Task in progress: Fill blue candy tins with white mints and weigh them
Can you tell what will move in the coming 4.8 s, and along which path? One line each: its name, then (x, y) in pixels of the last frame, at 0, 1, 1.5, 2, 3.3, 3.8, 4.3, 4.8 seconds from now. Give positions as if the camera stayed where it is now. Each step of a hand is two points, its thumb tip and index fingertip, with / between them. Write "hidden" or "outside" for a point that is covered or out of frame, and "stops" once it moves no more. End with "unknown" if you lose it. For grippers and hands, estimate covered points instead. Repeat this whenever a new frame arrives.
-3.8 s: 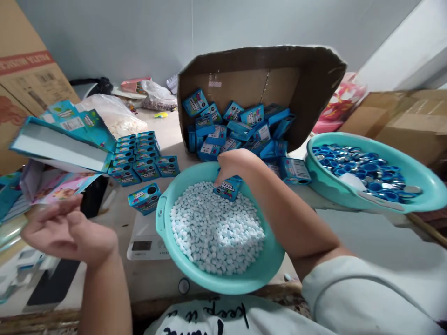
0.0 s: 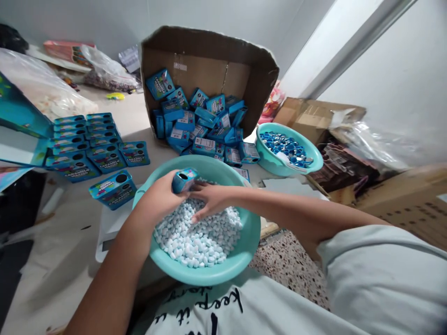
blue candy tin: (184, 181) (177, 175) (177, 175) (170, 168) (183, 190) (182, 190) stops
handful of white mints: hidden hidden hidden hidden (197, 166) (194, 164) (192, 164) (187, 159)
left hand: (187, 190)/(190, 174) (176, 186)/(177, 171) (178, 184)/(178, 169) (175, 181)/(165, 162) (184, 196)/(185, 182) (182, 196)/(186, 181) (182, 193)/(188, 172) (182, 193)/(186, 173)
right hand: (193, 219)/(181, 193) (177, 184)/(167, 204) (180, 182)/(166, 198) unknown

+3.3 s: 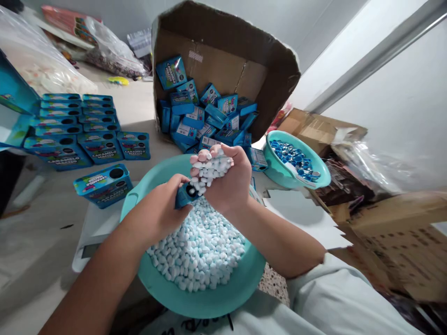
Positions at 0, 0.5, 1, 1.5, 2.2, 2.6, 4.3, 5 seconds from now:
blue candy tin: (186, 195) (186, 195) (185, 193) (184, 192) (179, 181) (178, 186) (170, 172) (171, 172)
handful of white mints: (212, 170) (210, 168) (209, 168) (203, 161) hidden hidden hidden hidden
left hand: (188, 202)/(190, 186) (186, 202)/(192, 184) (187, 198)/(196, 175) (186, 198)/(193, 175) (182, 191)/(179, 171) (181, 195)/(182, 176) (172, 185)/(164, 164) (171, 184)/(164, 165)
right hand: (220, 140)/(217, 155) (222, 136)/(210, 154) (227, 127)/(211, 155) (220, 134)/(210, 158) (196, 167)/(195, 174) (190, 177)/(184, 188) (185, 190)/(187, 191) (165, 203)/(161, 210)

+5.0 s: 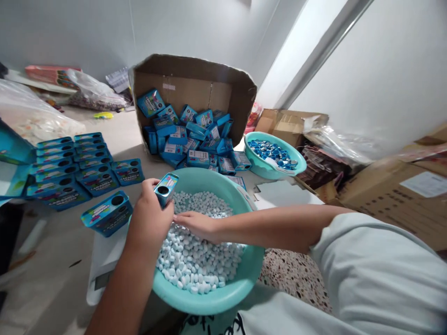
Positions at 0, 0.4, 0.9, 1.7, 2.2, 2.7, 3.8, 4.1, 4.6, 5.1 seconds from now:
blue candy tin: (166, 189) (167, 189) (163, 188) (187, 213) (189, 209) (181, 205) (175, 197) (175, 199) (176, 198) (186, 200)
handful of white mints: hidden hidden (190, 222) (194, 189) (189, 188) hidden hidden hidden hidden hidden
left hand: (168, 200)/(159, 184) (169, 199)/(160, 184) (167, 200)/(155, 181) (187, 219)/(185, 190) (186, 216)/(184, 193) (183, 210)/(183, 188) (181, 202)/(175, 182) (181, 202)/(176, 182) (182, 201)/(176, 182) (190, 206)/(160, 163)
right hand: (166, 218)/(163, 226) (167, 215)/(153, 236) (168, 208)/(174, 219) (193, 160)/(193, 175) (189, 168)/(190, 179) (181, 185)/(177, 194) (184, 181)/(183, 184) (181, 188)/(182, 182) (182, 181)/(182, 172) (195, 175)/(178, 173)

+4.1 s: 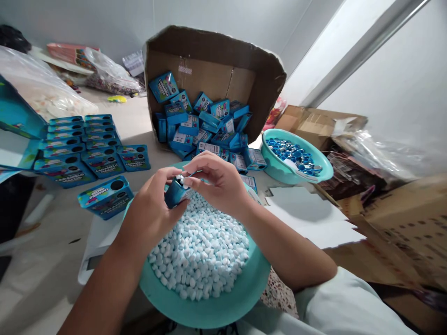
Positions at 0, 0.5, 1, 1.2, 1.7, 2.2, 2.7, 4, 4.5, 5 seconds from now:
blue candy tin: (177, 192) (178, 191) (187, 195) (189, 194) (182, 194) (186, 179) (200, 172) (210, 177) stops
left hand: (183, 196)/(179, 173) (184, 195)/(180, 174) (192, 201)/(163, 150) (193, 202)/(164, 151) (194, 201)/(166, 149) (188, 192)/(180, 170) (209, 214)/(187, 166) (199, 203)/(191, 187) (170, 187)/(185, 192) (161, 193)/(170, 201)
right hand: (182, 180)/(185, 174) (186, 173)/(186, 163) (200, 167)/(181, 163) (207, 165)/(183, 158) (182, 180)/(167, 167) (175, 196)/(181, 148) (213, 155)/(187, 149) (232, 159)/(198, 148) (227, 158)/(197, 149) (228, 155)/(199, 148)

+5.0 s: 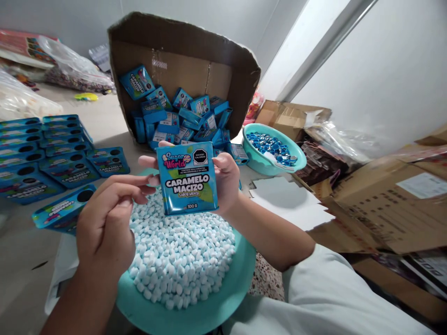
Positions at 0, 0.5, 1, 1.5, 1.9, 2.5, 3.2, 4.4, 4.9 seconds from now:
left hand: (132, 201)/(144, 208) (167, 212)/(170, 213) (166, 246)/(172, 230) (162, 243)/(167, 241) (161, 246)/(163, 248) (172, 232)/(172, 238) (172, 214)/(169, 221) unknown
right hand: (205, 153)/(174, 148) (213, 148)/(181, 146) (212, 148)/(177, 147) (212, 147)/(176, 138) (213, 142)/(172, 138) (215, 142)/(167, 135) (215, 147)/(184, 142) (210, 139)/(169, 137) (214, 136)/(167, 138)

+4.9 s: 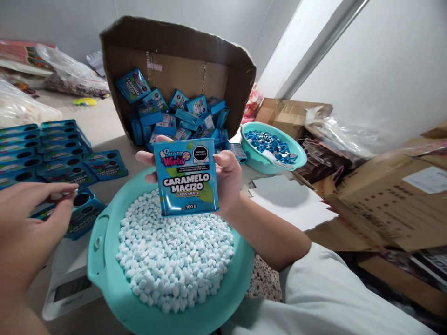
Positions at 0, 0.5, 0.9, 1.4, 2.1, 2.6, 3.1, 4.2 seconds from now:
blue candy tin: (78, 214) (78, 214) (78, 214) (78, 214) (72, 205) (70, 210) (71, 207) (66, 211)
blue candy tin: (186, 177) (192, 174) (195, 174) (201, 172) (161, 162) (117, 186) (117, 183) (120, 176)
right hand: (206, 135)/(159, 139) (206, 138)/(163, 144) (195, 146)/(145, 173) (166, 162)/(160, 131) (143, 169)/(158, 128) (96, 190)/(112, 164) (95, 187)/(114, 162) (168, 231)/(164, 234)

